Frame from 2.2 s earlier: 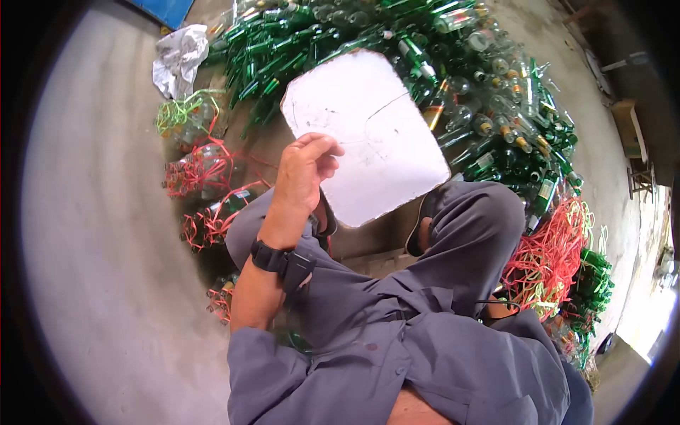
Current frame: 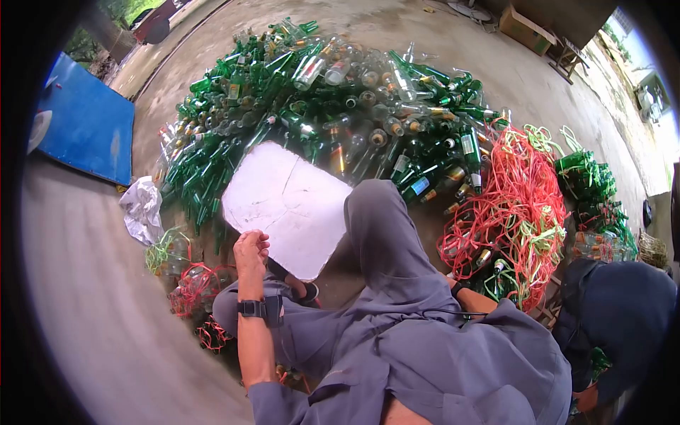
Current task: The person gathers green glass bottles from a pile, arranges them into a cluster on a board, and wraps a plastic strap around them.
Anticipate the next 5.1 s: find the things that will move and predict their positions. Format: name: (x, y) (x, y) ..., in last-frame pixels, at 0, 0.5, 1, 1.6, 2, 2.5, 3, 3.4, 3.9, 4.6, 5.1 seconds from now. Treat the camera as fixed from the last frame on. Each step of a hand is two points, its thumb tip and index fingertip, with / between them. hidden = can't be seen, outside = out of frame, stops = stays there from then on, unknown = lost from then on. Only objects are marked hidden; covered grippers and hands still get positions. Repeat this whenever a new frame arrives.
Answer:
green glass bottle with white labels: (471, 149) (471, 149) (471, 149) (471, 149) (470, 154) (469, 148) (467, 149) (394, 137) (283, 199) (254, 197) (228, 186)
left hand: (256, 231)/(257, 232) (262, 227)/(263, 229) (267, 224)/(268, 226) (268, 223)/(269, 224) (277, 224)/(279, 227) (289, 220)/(291, 224) (292, 220)/(295, 224) (294, 220)/(298, 223) (283, 212)/(276, 204) (249, 193)/(244, 186) (224, 181)/(218, 178)

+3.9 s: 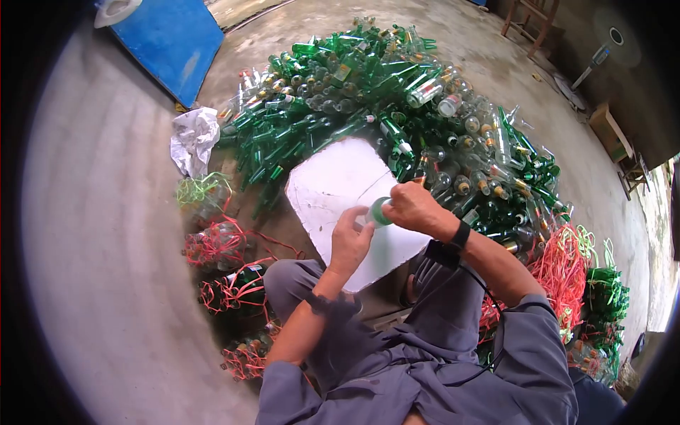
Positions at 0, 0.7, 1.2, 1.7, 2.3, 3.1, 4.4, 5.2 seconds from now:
green glass bottle with white labels: (377, 212) (349, 197) (322, 171) (319, 171) (320, 172) (319, 174) (321, 172) hidden
green glass bottle with white neck label: (394, 135) (394, 135) (394, 134) (395, 133) (386, 118) (342, 159) (339, 164) (344, 159)
left hand: (372, 226)/(367, 214) (346, 190)/(343, 180) (319, 164)/(314, 157) (318, 165)/(314, 158) (317, 165)/(313, 161) (315, 164)/(310, 159) (314, 163)/(305, 151) (340, 160)/(340, 147)
right hand: (389, 207)/(400, 206) (370, 172)/(371, 173) (408, 162)/(411, 166) (404, 147)/(406, 152) (404, 119)/(405, 131) (339, 138)/(353, 135) (334, 162)/(338, 153) (393, 153)/(393, 150)

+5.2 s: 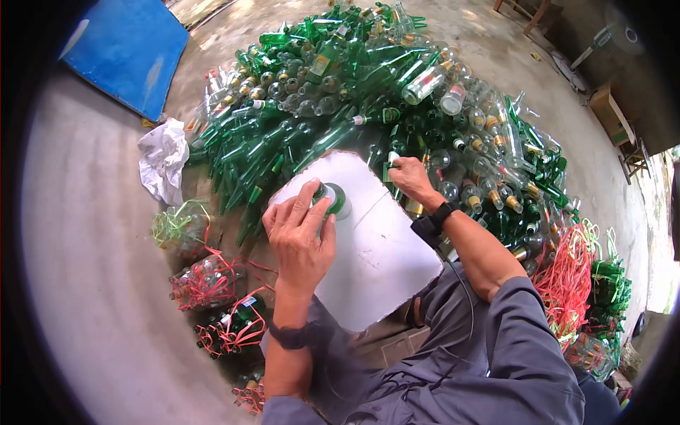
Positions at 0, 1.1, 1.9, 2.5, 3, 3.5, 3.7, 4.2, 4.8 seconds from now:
green glass bottle with white labels: hidden (288, 203) (283, 204) (282, 207) hidden hidden hidden hidden (291, 225)
green glass bottle with bare neck: hidden hidden hidden (431, 142) (420, 137) (382, 154) (362, 171) (344, 188) (352, 184)
left hand: (328, 219)/(326, 202) (323, 211)/(321, 202) (322, 209)/(320, 204) (321, 212)/(319, 205) (325, 216)/(321, 204) (328, 218)/(324, 204) (329, 217)/(325, 203) (328, 221)/(325, 205) (302, 217)/(270, 195)
right hand: (393, 173)/(391, 166) (433, 144)/(441, 133) (431, 142)/(436, 138) (434, 141)/(441, 141) (427, 122)/(438, 125) (394, 120)/(409, 118) (370, 136)/(390, 135) (349, 175)/(357, 161) (353, 204)/(348, 177)

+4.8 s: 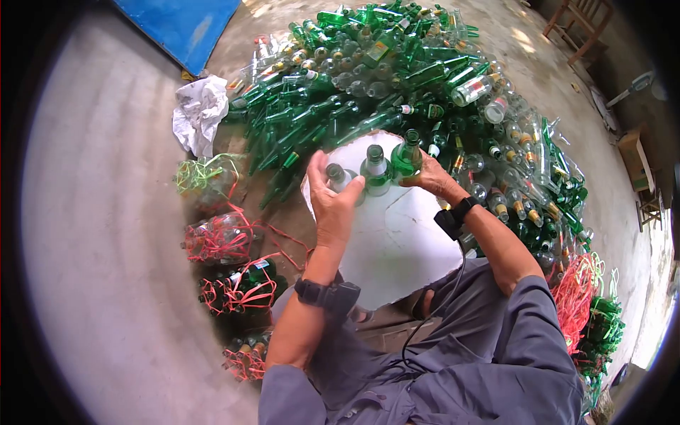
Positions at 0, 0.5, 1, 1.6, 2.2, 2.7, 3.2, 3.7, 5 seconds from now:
green glass bottle with white labels: (344, 183) (341, 188) (324, 198) (326, 197) stops
green glass bottle with white neck label: (375, 172) (375, 172) (353, 185) stops
green glass bottle with bare neck: (406, 158) (400, 160) (383, 169) stops
green glass bottle: hidden hidden hidden hidden hidden hidden (458, 130) (460, 129) (453, 164)
left hand: (357, 177)/(329, 151) (353, 188)/(337, 170) (333, 197)/(320, 182) (331, 186)/(305, 152) (356, 190)/(351, 157) (351, 188)/(348, 155) (352, 186)/(349, 153) (352, 186)/(348, 153) (349, 189)/(342, 157)
right hand: (399, 180)/(397, 155) (396, 184)/(389, 154) (382, 191)/(377, 165) (386, 191)/(382, 163) (440, 158)/(440, 145) (450, 131)/(454, 119) (457, 134)/(459, 132) (457, 131)/(462, 131) (470, 147)/(483, 145)

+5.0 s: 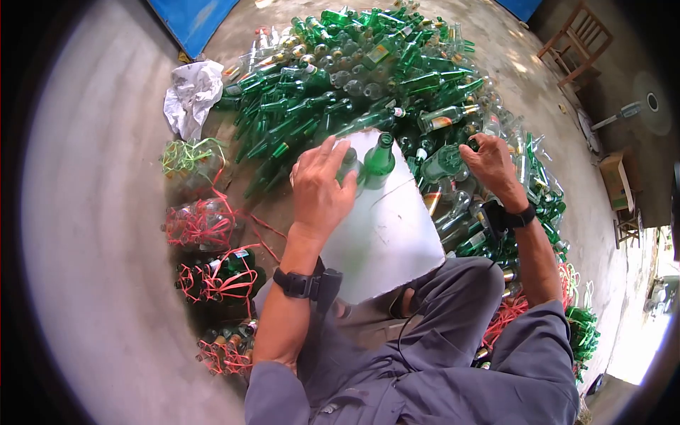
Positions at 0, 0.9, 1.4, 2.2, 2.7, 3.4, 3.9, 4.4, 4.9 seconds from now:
green glass bottle: (445, 163) (352, 213) (349, 215) (329, 209) (333, 211) stops
left hand: (348, 175)/(346, 142) (336, 182)/(305, 143) (327, 181)/(319, 175) (328, 179)/(326, 170) (342, 189)/(313, 157) (334, 189)/(318, 154) (334, 190)/(319, 157) unknown
right hand: (463, 147)/(474, 147) (350, 209)/(369, 207) (343, 233)/(359, 206) (324, 226)/(330, 208) (323, 226)/(342, 210) (404, 190)/(406, 200) (423, 161)/(425, 164) (419, 155)/(417, 158) (428, 153)/(427, 155)

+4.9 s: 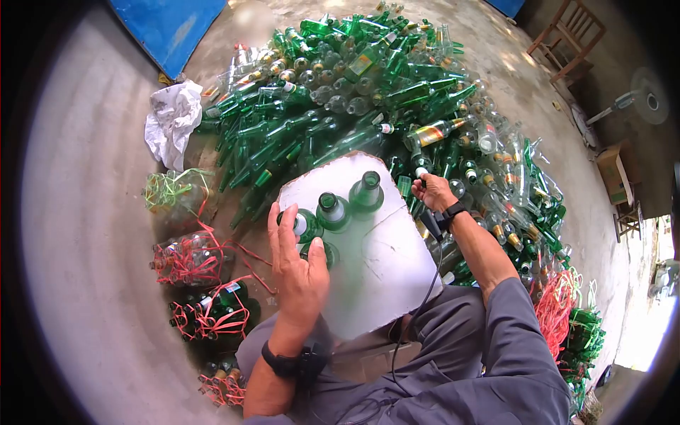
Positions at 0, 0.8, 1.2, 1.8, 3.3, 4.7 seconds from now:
green glass bottle with white neck label: (420, 163) (434, 200) (399, 257) (354, 249) (351, 244) (351, 244)
right hand: (420, 173)/(419, 176) (471, 199)/(470, 213) (429, 238)/(449, 240) (358, 253)/(376, 241) (394, 222)/(392, 226) (403, 174)/(397, 170)

